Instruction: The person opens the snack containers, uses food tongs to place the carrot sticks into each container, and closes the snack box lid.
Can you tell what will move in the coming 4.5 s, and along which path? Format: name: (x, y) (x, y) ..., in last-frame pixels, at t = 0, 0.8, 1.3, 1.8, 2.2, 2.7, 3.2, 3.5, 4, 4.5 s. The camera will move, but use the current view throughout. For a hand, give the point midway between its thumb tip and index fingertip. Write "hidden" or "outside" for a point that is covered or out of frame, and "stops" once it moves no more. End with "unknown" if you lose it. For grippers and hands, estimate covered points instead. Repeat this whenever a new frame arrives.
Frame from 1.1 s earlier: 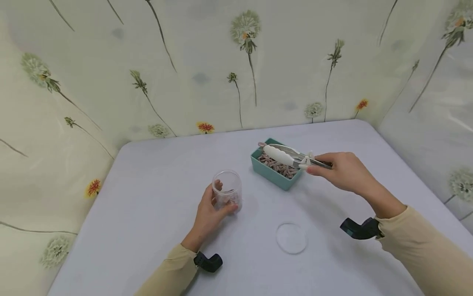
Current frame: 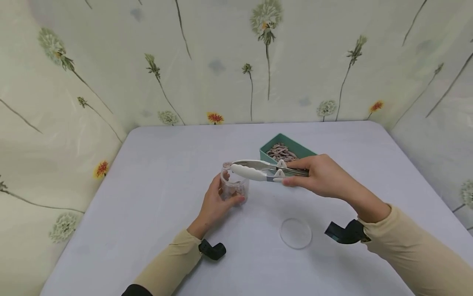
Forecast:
white-tipped metal tongs: (267, 171) (267, 172) (280, 159) (301, 156) (298, 156) (300, 156) (300, 156) (297, 155) (297, 160) (303, 155)
right hand: (291, 174) (292, 176) (305, 164) (321, 165) (318, 166) (321, 170) (321, 163) (318, 164) (320, 170) (329, 167)

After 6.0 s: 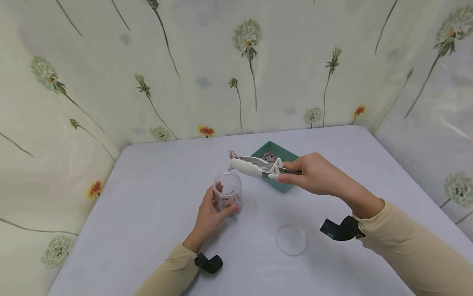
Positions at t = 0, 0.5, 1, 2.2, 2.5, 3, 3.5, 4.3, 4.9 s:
white-tipped metal tongs: (263, 168) (255, 181) (254, 182) (285, 164) (288, 164) (288, 165) (292, 161) (294, 157) (294, 153)
bunch of purple carrot sticks: (233, 157) (223, 175) (221, 177) hidden hidden hidden hidden hidden hidden
bunch of purple carrot sticks: hidden hidden hidden hidden hidden (270, 161) (272, 152) (272, 147) (271, 143)
right hand: (285, 175) (279, 190) (283, 192) (306, 168) (310, 171) (312, 173) (317, 171) stops

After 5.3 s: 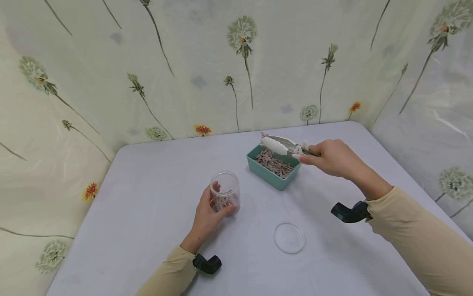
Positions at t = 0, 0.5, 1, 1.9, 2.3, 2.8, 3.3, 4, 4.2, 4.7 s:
white-tipped metal tongs: (288, 148) (284, 146) (267, 153) (250, 179) (250, 183) (251, 182) (264, 161) (281, 161) stops
bunch of purple carrot sticks: (264, 136) (257, 134) (236, 141) (215, 169) (216, 176) hidden hidden hidden hidden hidden
right hand: (311, 161) (304, 151) (290, 159) (274, 182) (274, 190) (275, 193) (288, 167) (302, 170) stops

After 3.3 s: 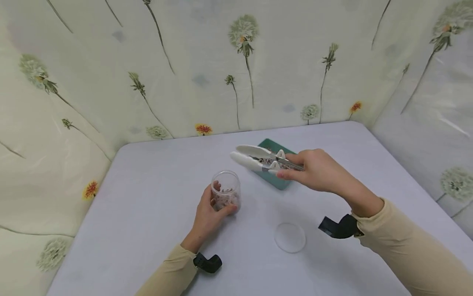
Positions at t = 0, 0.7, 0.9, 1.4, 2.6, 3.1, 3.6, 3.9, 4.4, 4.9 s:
white-tipped metal tongs: (265, 160) (282, 161) (280, 160) (279, 163) (286, 153) (277, 151) (260, 164) (254, 174) (253, 180) (253, 181)
bunch of purple carrot sticks: hidden hidden hidden (264, 158) (263, 147) (249, 144) (227, 157) (221, 170) (221, 181) hidden
right hand: (289, 167) (303, 170) (300, 170) (300, 169) (312, 165) (298, 161) (283, 172) (278, 184) (281, 190) (279, 190)

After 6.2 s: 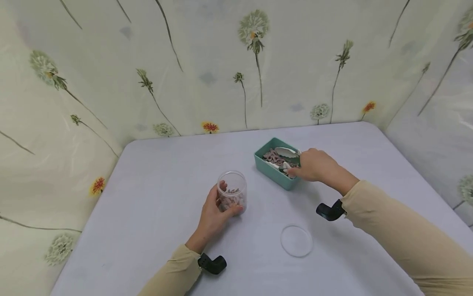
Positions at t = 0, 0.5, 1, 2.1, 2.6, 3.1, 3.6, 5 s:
white-tipped metal tongs: (284, 161) (285, 160) (287, 158) (294, 153) (294, 148) (281, 151) (265, 166) (257, 182)
bunch of purple carrot sticks: hidden (271, 154) (270, 153) (271, 147) (268, 142) (250, 143) (230, 160) (230, 177)
right hand: (303, 173) (304, 168) (308, 169) (318, 167) (315, 162) (303, 163) (290, 179) (283, 192)

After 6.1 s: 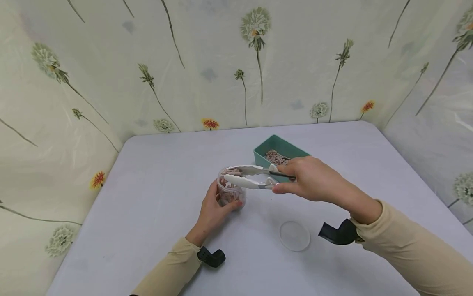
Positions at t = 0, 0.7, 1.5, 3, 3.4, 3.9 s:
white-tipped metal tongs: (258, 177) (258, 177) (294, 155) (288, 161) stops
right hand: (281, 182) (283, 181) (313, 153) (305, 165) stops

